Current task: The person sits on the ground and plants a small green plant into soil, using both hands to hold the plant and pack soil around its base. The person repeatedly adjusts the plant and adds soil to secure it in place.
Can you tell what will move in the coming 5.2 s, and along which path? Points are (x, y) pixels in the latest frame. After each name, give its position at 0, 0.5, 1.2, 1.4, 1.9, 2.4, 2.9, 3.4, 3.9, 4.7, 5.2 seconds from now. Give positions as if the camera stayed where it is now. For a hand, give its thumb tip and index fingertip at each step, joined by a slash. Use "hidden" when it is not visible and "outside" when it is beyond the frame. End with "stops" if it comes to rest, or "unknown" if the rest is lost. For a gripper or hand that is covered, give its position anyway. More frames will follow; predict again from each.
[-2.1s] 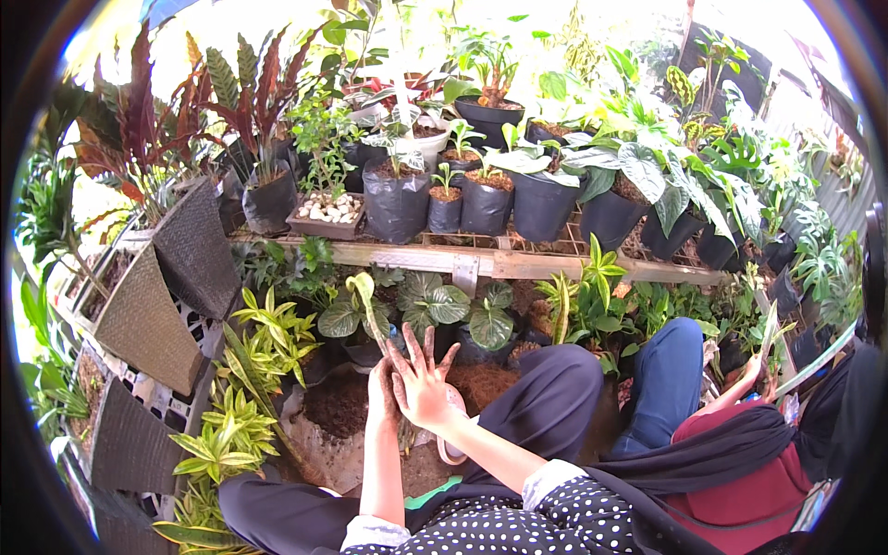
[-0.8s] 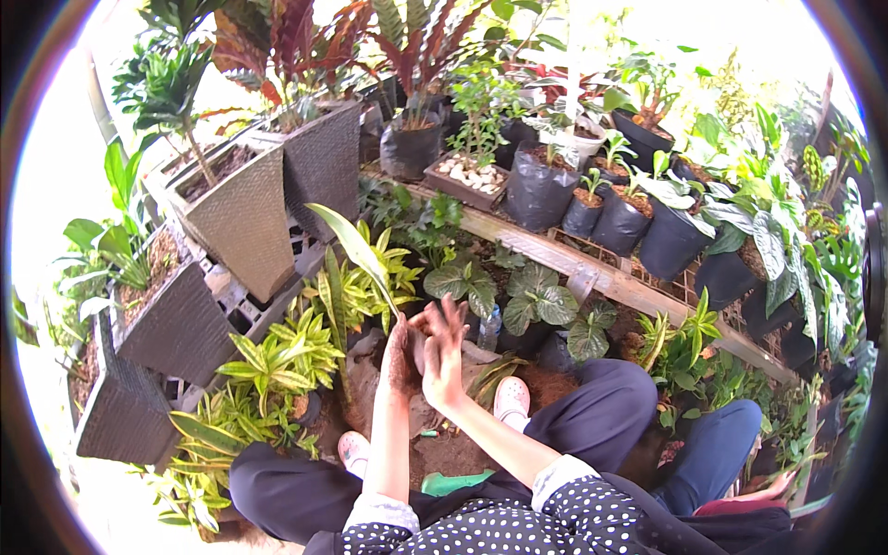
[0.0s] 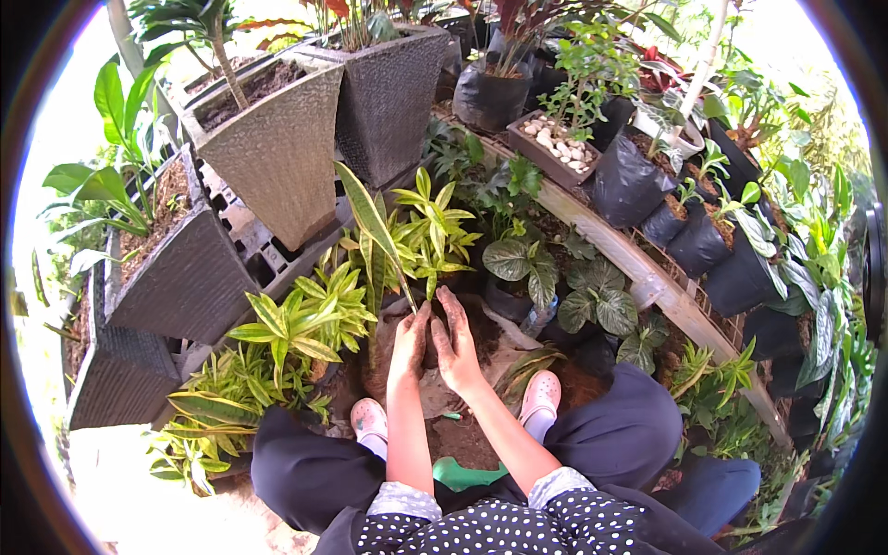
snake plant leaf with soil root ball: (393, 257) (387, 270) (388, 284) (387, 285) (381, 283) (357, 276) (359, 272) (361, 273) (364, 272) (418, 260) (395, 265)
handful of dark soil: hidden hidden hidden hidden hidden hidden (455, 342) (464, 341) (476, 341) (470, 322) (473, 329)
left hand: (424, 303)/(432, 315) (418, 316)/(422, 335) (412, 332)/(415, 351) (411, 332)/(413, 352) (411, 329)/(411, 350) (395, 322)/(398, 342) (397, 318)/(401, 338) (395, 318)/(402, 339) (404, 316)/(414, 343) (462, 329)/(446, 317) (447, 322)/(443, 320)
right hand: (431, 326)/(441, 293) (433, 248)/(429, 234) (451, 352)/(447, 332) (457, 346)/(452, 332) (438, 360)/(426, 352) (446, 360)/(436, 353) (451, 347)/(447, 340) (468, 328)/(455, 323) (492, 318)/(462, 311) (495, 299)/(456, 291) (468, 317)/(459, 307)

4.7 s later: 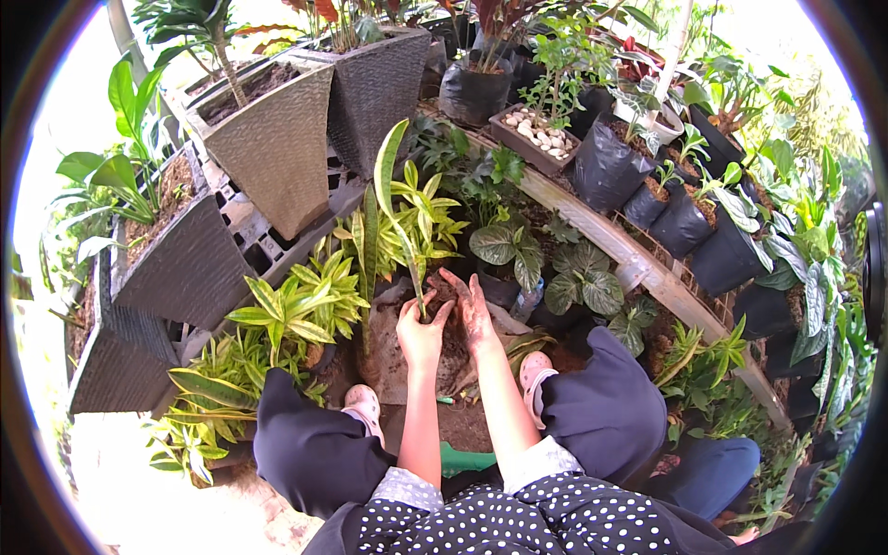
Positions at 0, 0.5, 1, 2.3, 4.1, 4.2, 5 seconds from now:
snake plant leaf with soil root ball: (404, 241) (383, 248) (385, 252) (401, 251) (546, 256) (558, 258) (610, 277)
handful of dark soil: (455, 300) (458, 306) (459, 310) hidden (459, 338) (463, 336) (480, 337)
left hand: (447, 305)/(431, 295) (434, 302)/(430, 300) (432, 308)/(428, 305) (438, 306)/(429, 301) (548, 315)/(546, 312) (560, 316)/(557, 313) (599, 327)/(599, 315)
right hand: (478, 276)/(441, 271) (453, 295)/(444, 286) (450, 299)/(446, 294) (445, 296)/(437, 291) (474, 328)/(469, 325) (476, 328)/(470, 325) (491, 324)/(483, 320)

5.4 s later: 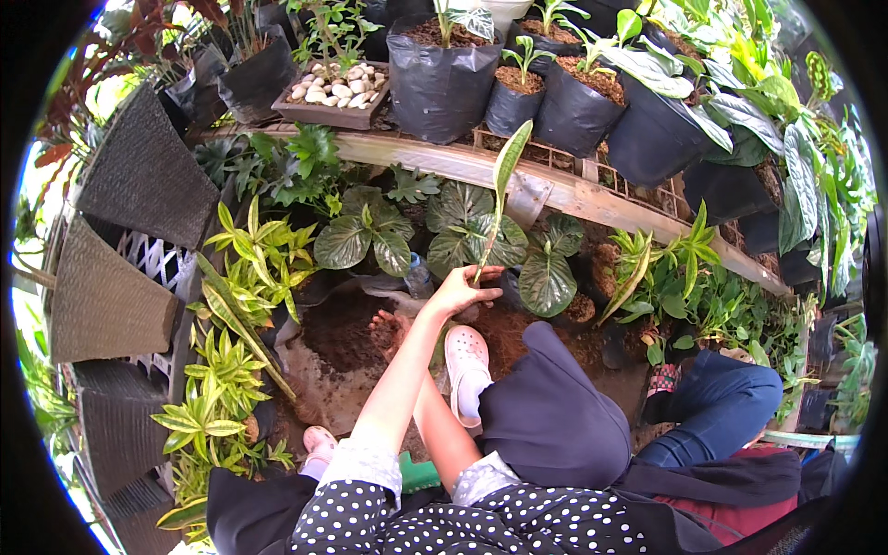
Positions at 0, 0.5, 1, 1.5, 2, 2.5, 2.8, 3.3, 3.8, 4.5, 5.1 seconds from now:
snake plant leaf with soil root ball: (497, 219) (375, 245) (260, 313) (271, 302) (263, 304) (253, 312) (250, 311) (256, 303) (291, 281) (276, 278) (284, 249)
handful of dark soil: (388, 332) (400, 345) (353, 339) (328, 342) (327, 341) (327, 337) (329, 337) (331, 335) (331, 338) (353, 338) (404, 320)
left hand: (500, 292)/(501, 270) (394, 310)/(400, 293) (313, 349)/(308, 342) (318, 347)/(316, 341) (314, 346)/(314, 343) (307, 345)/(307, 343) (304, 344)/(304, 342) (309, 340)/(308, 336) (325, 349)/(318, 341) (319, 339)/(319, 337) (322, 329)/(316, 325)
right hand: (391, 315)/(381, 313) (390, 314)/(378, 312) (357, 305)/(330, 315) (323, 316)/(311, 328) (314, 321)/(313, 335) (313, 344)/(312, 337) (316, 344)/(313, 336) (320, 338)/(314, 330) (319, 328)/(315, 325) (344, 316)/(335, 323) (403, 301)/(391, 301)

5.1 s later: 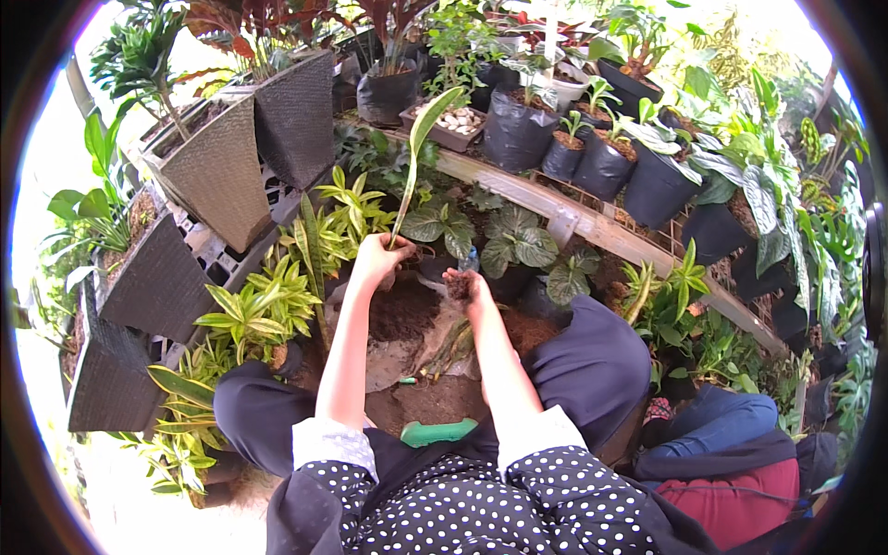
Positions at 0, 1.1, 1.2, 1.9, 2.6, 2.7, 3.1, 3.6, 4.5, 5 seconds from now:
snake plant leaf with soil root ball: (409, 187) (538, 244) (538, 245) (542, 242) (519, 215) (508, 211) (389, 200) (312, 177) (305, 205) (294, 194)
handful of dark soil: (458, 287) (452, 314) (452, 314) (454, 307) (467, 319) (465, 311) (440, 293) (414, 259) (384, 236) (390, 230)
left hand: (413, 250)/(407, 249) (539, 288)/(534, 288) (539, 288)/(533, 290) (535, 290)/(535, 286) (515, 243)/(531, 247) (495, 236)/(514, 245) (372, 230)/(394, 234) (313, 208)/(328, 212) (314, 235)/(326, 234) (306, 231)/(320, 232)
right hand: (461, 271)/(452, 269) (460, 312)/(454, 307) (461, 311)/(455, 307) (462, 308)/(456, 304) (465, 299)/(459, 293) (474, 291)/(464, 283) (437, 281)/(430, 273) (417, 245)/(404, 242) (387, 221)/(376, 224) (379, 224)/(373, 230)

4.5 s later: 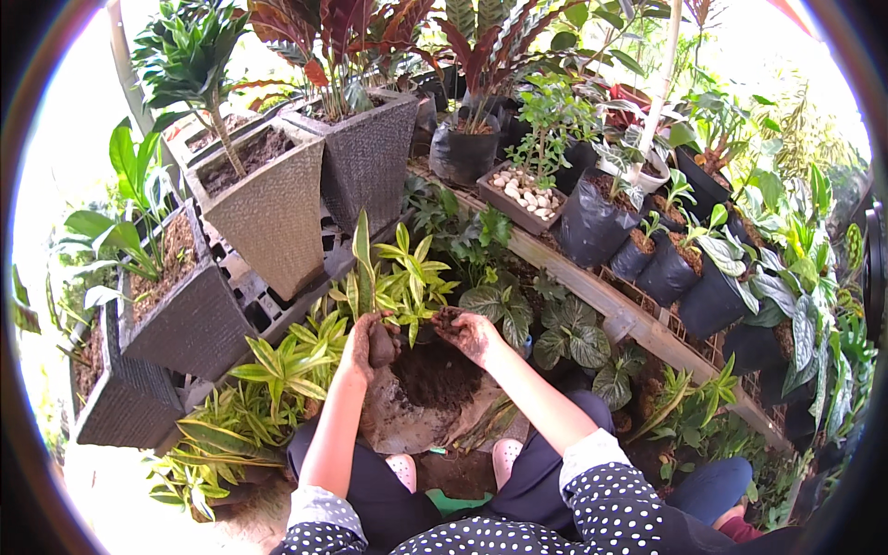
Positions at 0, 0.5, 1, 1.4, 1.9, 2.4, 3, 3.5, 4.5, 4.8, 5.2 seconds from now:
snake plant leaf with soil root ball: (369, 277) (361, 270) (366, 275) (362, 275) (366, 273) (367, 272) (368, 275) (368, 274) (380, 274) (345, 278) (375, 286)
handful of dark soil: (450, 325) (460, 324) (468, 327) (441, 331) (436, 339) (441, 338) (442, 327) (455, 323) (465, 311) (465, 312) (454, 323)
left hand: (376, 314)/(388, 313) (371, 315)/(386, 316) (377, 319)/(389, 321) (370, 315)/(384, 316) (373, 313)/(387, 313) (376, 314)/(390, 315) (374, 313)/(390, 316) (369, 311)/(387, 305) (427, 334)/(422, 337) (411, 331)/(417, 323) (400, 320)/(409, 326)
right hand: (455, 310)/(442, 309) (450, 318)/(441, 319) (459, 328)/(450, 318) (449, 318)/(432, 314) (437, 334)/(422, 325) (442, 324)/(429, 327) (441, 335)/(428, 318) (444, 323)/(439, 316) (461, 310)/(452, 302) (461, 299)/(451, 301) (453, 303)/(441, 307)

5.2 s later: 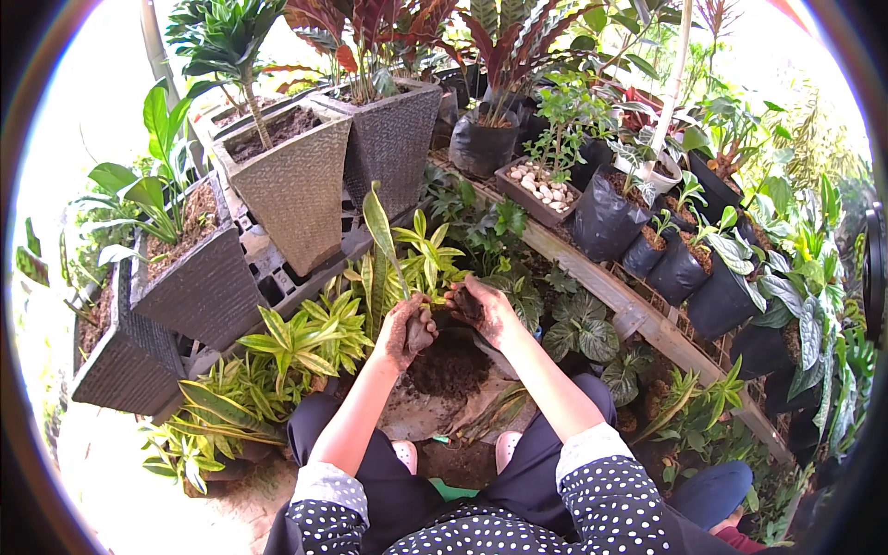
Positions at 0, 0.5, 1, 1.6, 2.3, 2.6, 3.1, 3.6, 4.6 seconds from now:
snake plant leaf with soil root ball: (393, 261) (388, 264) (387, 253) (392, 264) (392, 256) (395, 251) (387, 256) (414, 273) (418, 329)
handful of dark soil: (468, 302) (469, 306) (464, 303) (454, 298) (462, 289) (471, 293) (488, 309) (491, 333) (493, 381)
left hand: (415, 295)/(423, 302) (408, 294)/(424, 293) (392, 285)/(413, 282) (385, 293)/(409, 307) (407, 300)/(416, 290) (388, 289)/(418, 297) (394, 300)/(426, 299) (417, 329)/(441, 322) (420, 375)/(458, 362)
right hand: (468, 283)/(456, 287) (477, 278)/(454, 286) (467, 291)/(453, 289) (451, 284)/(443, 285) (455, 296)/(456, 277) (460, 300)/(461, 281) (475, 312)/(477, 299) (502, 319)/(494, 309) (518, 380)/(499, 359)

